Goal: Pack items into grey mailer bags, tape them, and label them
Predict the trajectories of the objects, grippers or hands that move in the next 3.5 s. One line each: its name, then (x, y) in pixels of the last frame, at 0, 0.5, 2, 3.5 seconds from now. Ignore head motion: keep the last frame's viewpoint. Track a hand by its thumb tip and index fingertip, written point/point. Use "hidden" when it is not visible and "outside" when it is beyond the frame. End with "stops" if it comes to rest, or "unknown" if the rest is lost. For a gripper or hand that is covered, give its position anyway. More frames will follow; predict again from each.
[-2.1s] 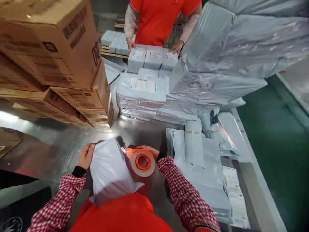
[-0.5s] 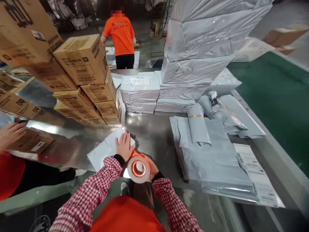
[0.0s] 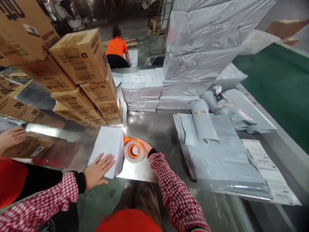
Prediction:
grey bagged parcel: (107, 150) (114, 143) (129, 142) (111, 159)
orange tape dispenser: (134, 150) (142, 180) (140, 199) (145, 182)
left hand: (111, 179)/(117, 160) (121, 169)/(123, 154) (143, 162)/(152, 155) unknown
right hand: (136, 138)/(134, 140) (143, 164)/(139, 164) (139, 196)/(137, 188) (146, 189)/(140, 177)

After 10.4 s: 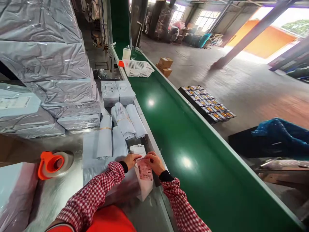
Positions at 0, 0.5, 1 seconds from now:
white shipping label: (144, 170) (148, 177) (94, 167)
strip of shipping labels: (142, 169) (137, 158) hidden
right hand: (145, 160)/(143, 159) (161, 169)/(156, 167) (91, 166)/(99, 150)

